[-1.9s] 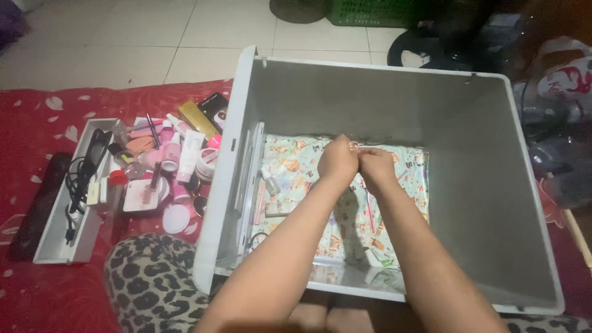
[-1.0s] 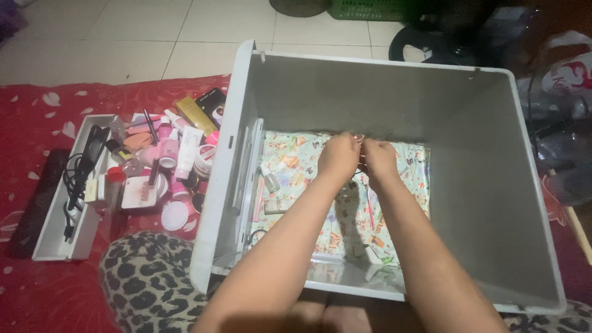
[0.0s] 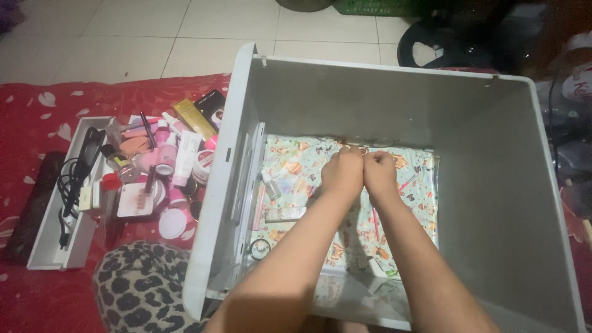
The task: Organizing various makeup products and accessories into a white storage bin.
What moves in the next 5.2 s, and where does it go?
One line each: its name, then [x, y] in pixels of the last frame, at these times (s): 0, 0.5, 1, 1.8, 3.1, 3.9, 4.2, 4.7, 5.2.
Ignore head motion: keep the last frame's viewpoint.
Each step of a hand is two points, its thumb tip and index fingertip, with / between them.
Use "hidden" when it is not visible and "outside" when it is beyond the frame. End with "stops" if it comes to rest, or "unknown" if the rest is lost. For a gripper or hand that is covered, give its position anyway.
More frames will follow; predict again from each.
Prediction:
left hand: [354, 163]/[352, 157] [354, 163]/[352, 156] [358, 153]/[348, 155] [353, 164]/[351, 154] [362, 179]/[362, 155] [361, 163]/[359, 150] [364, 157]/[360, 146] [352, 159]/[348, 147] [360, 158]/[362, 146]
right hand: [366, 155]/[364, 158] [365, 155]/[363, 159] [364, 155]/[361, 159] [363, 149]/[361, 157] [377, 146]/[369, 146] [374, 140]/[367, 136] [375, 140]/[369, 134] [373, 142]/[369, 133] [369, 144]/[361, 152]

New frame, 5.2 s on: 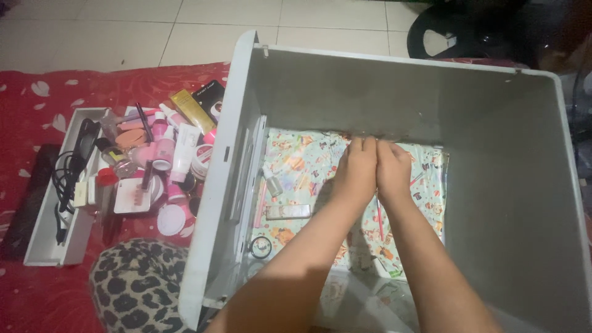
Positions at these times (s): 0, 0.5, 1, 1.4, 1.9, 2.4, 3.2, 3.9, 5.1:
rose gold wristwatch: [378, 141] [383, 139] [376, 145] [379, 145] [377, 147] [384, 147] [391, 148] [384, 160] hidden
left hand: [370, 159]/[372, 146] [372, 157]/[373, 128] [370, 156]/[367, 147] [369, 145]/[362, 140] [370, 152]/[364, 131] [373, 145]/[360, 135] [369, 151]/[351, 147] [368, 181]/[366, 159] [375, 165]/[375, 161]
right hand: [379, 143]/[371, 151] [381, 139]/[382, 134] [385, 133]/[378, 136] [391, 140]/[377, 146] [390, 138]/[364, 146] [398, 135]/[377, 150] [411, 131]/[405, 145] [395, 134]/[401, 140] [388, 135]/[394, 138]

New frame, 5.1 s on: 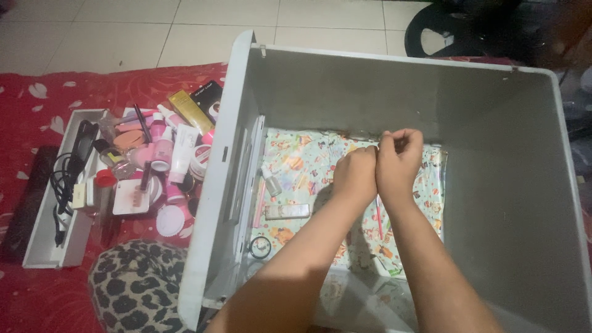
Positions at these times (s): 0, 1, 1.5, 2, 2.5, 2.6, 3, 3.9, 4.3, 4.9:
left hand: [374, 164]/[374, 160] [374, 165]/[370, 160] [373, 167]/[370, 159] [374, 168]/[370, 159] [371, 169]/[368, 160] [372, 168]/[368, 161] [373, 168]/[369, 163] [372, 171]/[369, 166] [370, 170]/[369, 163] [370, 163]/[361, 144]
right hand: [386, 134]/[393, 137] [387, 132]/[394, 135] [385, 132]/[392, 135] [385, 133]/[392, 136] [385, 134]/[392, 136] [385, 134]/[391, 136] [385, 134]/[392, 136] [382, 137]/[388, 133] [379, 141]/[377, 139] [380, 148]/[374, 162]

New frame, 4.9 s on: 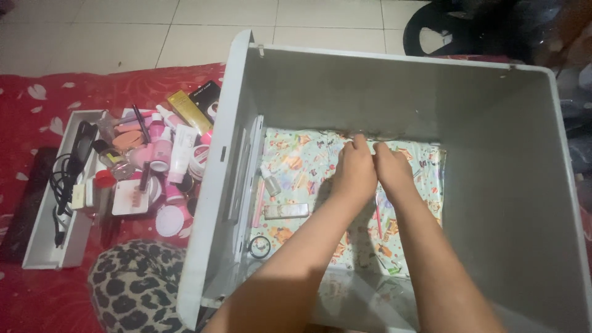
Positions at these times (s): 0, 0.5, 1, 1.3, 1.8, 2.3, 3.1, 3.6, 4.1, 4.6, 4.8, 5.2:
rose gold wristwatch: [374, 157] [365, 147] [365, 143] [363, 144] [375, 139] [395, 140] [394, 141] [400, 136] [397, 139] [386, 145] [384, 145] [379, 145]
left hand: [370, 161]/[361, 142] [373, 144]/[348, 129] [368, 149]/[350, 121] [369, 147]/[354, 119] [374, 144]/[374, 124] [384, 142]/[379, 146] [383, 142]/[372, 151] [384, 142]/[372, 144] [374, 152]/[372, 141] [378, 143]/[373, 145] [377, 145]/[372, 145] [374, 143]/[370, 142]
right hand: [380, 146]/[373, 161] [380, 136]/[369, 158] [378, 142]/[370, 142] [374, 140]/[369, 142] [385, 130]/[383, 132] [413, 125]/[409, 125] [413, 126]/[410, 126] [402, 128]/[409, 128] [395, 137]/[412, 130] [398, 135]/[395, 135] [394, 136]/[380, 147] [385, 140]/[373, 140]

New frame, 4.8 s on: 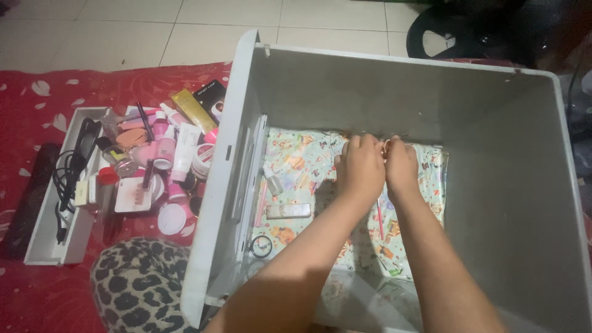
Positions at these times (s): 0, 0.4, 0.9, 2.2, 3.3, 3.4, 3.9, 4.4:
rose gold wristwatch: [387, 146] [381, 147] [374, 137] [381, 135] [382, 136] [383, 136] [379, 141] [374, 136]
left hand: [380, 146]/[375, 146] [377, 144]/[372, 143] [376, 144]/[369, 132] [374, 158]/[371, 153] [375, 156]/[369, 145] [375, 155]/[370, 144] [375, 159]/[368, 146] [375, 162]/[368, 143]
right hand: [396, 138]/[382, 148] [387, 141]/[375, 141] [384, 139]/[374, 148] [385, 140]/[378, 140] [381, 136]/[374, 150] [378, 137]/[372, 147] [379, 141]/[392, 132] [378, 142]/[382, 131]

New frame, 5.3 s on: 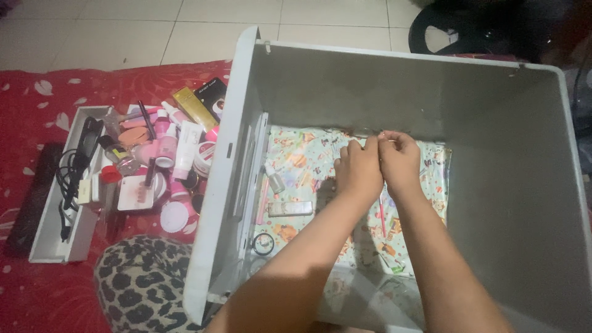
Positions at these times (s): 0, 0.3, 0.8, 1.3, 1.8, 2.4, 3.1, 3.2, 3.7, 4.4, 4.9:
left hand: [372, 162]/[372, 144] [375, 168]/[369, 144] [378, 158]/[370, 144] [381, 153]/[372, 146] [395, 147]/[385, 146] [371, 130]/[375, 134] [370, 144]/[372, 145] [367, 144]/[369, 147] [372, 140]/[373, 140] [377, 147]/[373, 147] [377, 158]/[370, 148]
right hand: [381, 137]/[380, 135] [379, 137]/[381, 134] [387, 129]/[391, 125] [390, 129]/[393, 125] [409, 130]/[404, 130] [418, 138]/[415, 134] [415, 151]/[407, 148] [410, 158]/[397, 151] [398, 149]/[390, 153] [391, 155]/[381, 154] [400, 146]/[390, 151]

